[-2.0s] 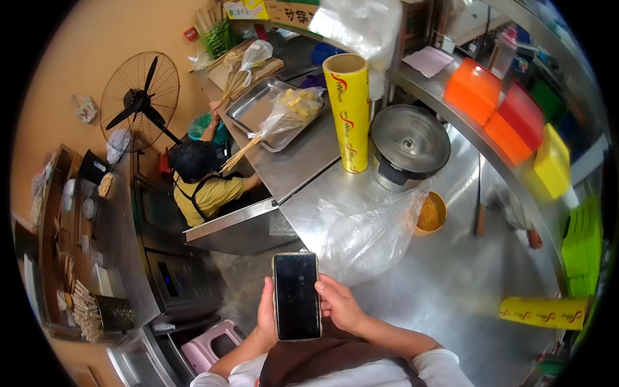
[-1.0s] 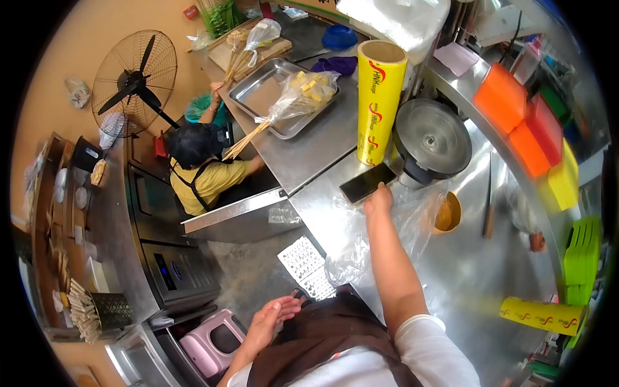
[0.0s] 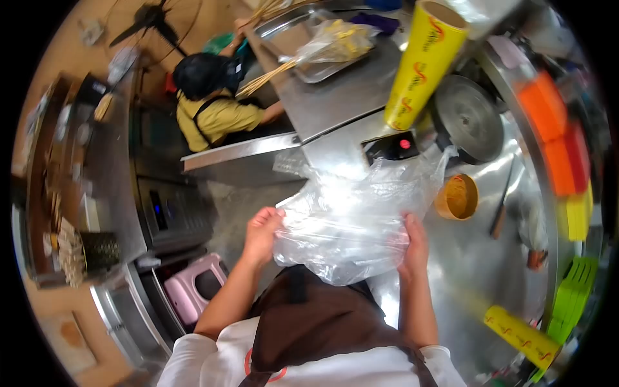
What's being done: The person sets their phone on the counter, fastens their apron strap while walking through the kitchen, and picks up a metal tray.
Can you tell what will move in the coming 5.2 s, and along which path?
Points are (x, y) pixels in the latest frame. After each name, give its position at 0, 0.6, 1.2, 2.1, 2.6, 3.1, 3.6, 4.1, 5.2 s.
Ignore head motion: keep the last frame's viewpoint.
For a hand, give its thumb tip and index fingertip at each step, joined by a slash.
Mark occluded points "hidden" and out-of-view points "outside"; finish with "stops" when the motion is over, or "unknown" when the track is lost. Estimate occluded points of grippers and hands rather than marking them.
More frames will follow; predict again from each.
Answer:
clear plastic bag: (350, 223) (216, 248) (130, 257) (85, 236) (83, 250) (35, 177) (45, 190) hidden hidden
left hand: (282, 214)/(282, 217) (225, 257)/(211, 230) (150, 253)/(153, 251) (107, 237)/(98, 237) (96, 242)/(97, 237) (93, 236)/(97, 236) (93, 230)/(97, 231) (97, 233)/(103, 234) (122, 287)/(130, 288)
right hand: (409, 219)/(403, 214) (227, 244)/(228, 228) (144, 276)/(120, 252) (87, 232)/(91, 234) (88, 240)/(82, 246) (41, 173)/(37, 167) (46, 186)/(46, 188) (48, 185)/(47, 184) (111, 260)/(114, 262)

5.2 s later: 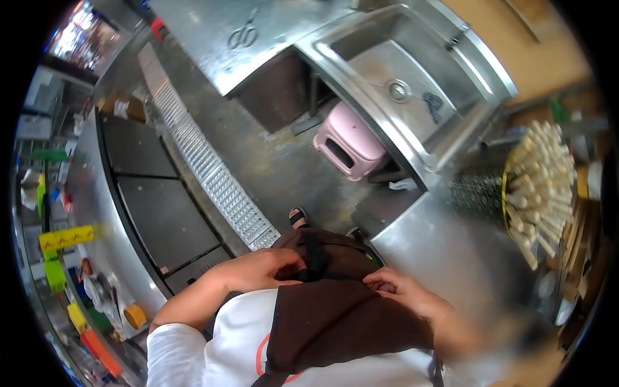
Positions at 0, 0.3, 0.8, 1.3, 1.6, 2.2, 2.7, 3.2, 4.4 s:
left hand: (298, 287)/(300, 271) (233, 254)/(233, 248) (197, 195)/(197, 189) (164, 155)/(165, 151) (143, 150)/(144, 148) (98, 156)/(100, 154) (96, 115)/(96, 114) (98, 81)/(101, 82) (88, 63)/(90, 64)
right hand: (374, 291)/(369, 285) (278, 244)/(281, 250) (220, 173)/(227, 178) (177, 135)/(180, 137) (150, 142)/(154, 138) (102, 146)/(101, 146) (99, 107)/(99, 104) (101, 79)/(101, 76) (93, 61)/(94, 62)

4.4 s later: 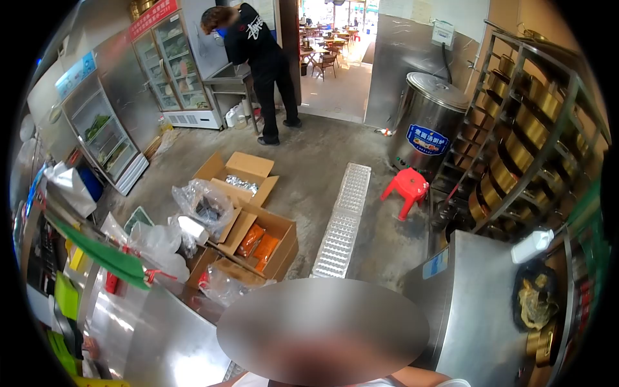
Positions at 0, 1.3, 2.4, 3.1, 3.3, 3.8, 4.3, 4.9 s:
left hand: (304, 354)/(305, 349) (296, 148)/(292, 151) (312, 98)/(311, 101) (275, 78)/(275, 81) (272, 77)/(272, 80) (267, 66)/(265, 69) (253, 68)/(251, 71) (219, 75)/(217, 78)
right hand: (317, 355)/(314, 350) (301, 147)/(303, 148) (314, 96)/(311, 98) (278, 78)/(276, 80) (275, 74)/(272, 75) (268, 64)/(268, 65) (254, 64)/(252, 65) (221, 74)/(222, 76)

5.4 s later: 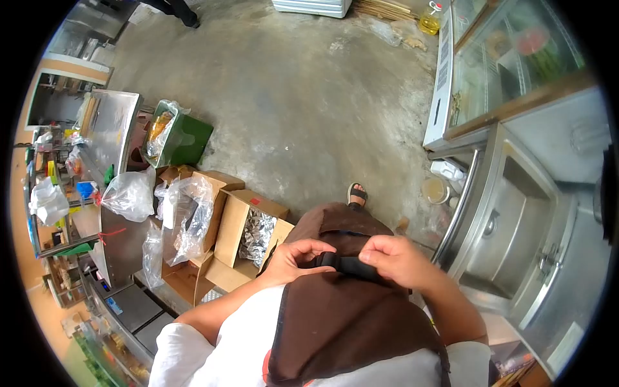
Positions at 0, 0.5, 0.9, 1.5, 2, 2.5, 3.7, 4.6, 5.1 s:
left hand: (330, 271)/(332, 250) (327, 149)/(327, 134) (239, 36)/(243, 33) outside outside outside outside (123, 4)/(123, 5) (120, 3)/(121, 3)
right hand: (364, 258)/(364, 262) (367, 141)/(361, 147) (264, 35)/(264, 39) outside outside outside outside (124, 2)/(124, 3) (122, 0)/(122, 1)

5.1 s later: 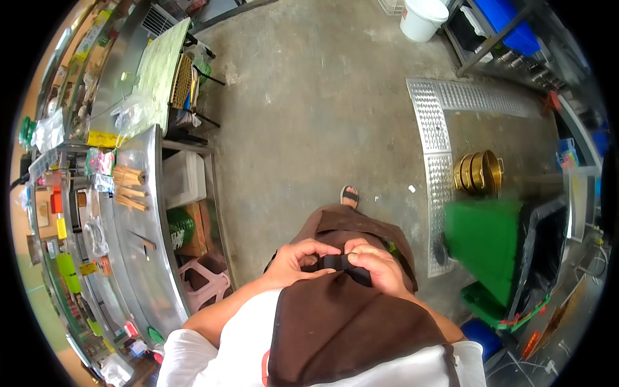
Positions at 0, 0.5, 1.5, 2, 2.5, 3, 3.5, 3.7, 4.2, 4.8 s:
left hand: (330, 272)/(336, 253) (340, 118)/(344, 109) outside outside outside outside outside outside outside outside
right hand: (353, 257)/(350, 264) (357, 107)/(372, 120) outside outside outside outside outside outside outside outside

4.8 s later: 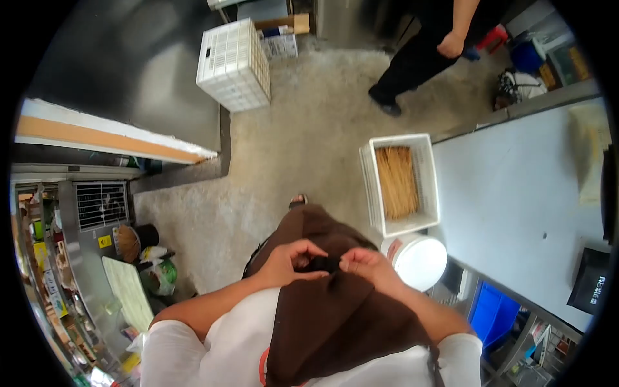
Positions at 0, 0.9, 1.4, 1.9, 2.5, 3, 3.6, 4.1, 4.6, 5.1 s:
left hand: (322, 274)/(324, 258) (339, 261)/(342, 245) (334, 259)/(334, 240) (330, 260)/(331, 245) (324, 258)/(324, 246) (329, 262)/(334, 246) (326, 268)/(329, 258) (325, 270)/(324, 253) (316, 264)/(317, 252) (329, 270)/(332, 254)
right hand: (343, 264)/(340, 265) (344, 254)/(343, 257) (353, 252)/(350, 254) (346, 259)/(343, 261) (343, 262)/(340, 262) (344, 266)/(342, 266) (346, 265)/(343, 259) (324, 263)/(326, 271) (324, 254)/(331, 267) (332, 255)/(334, 269)

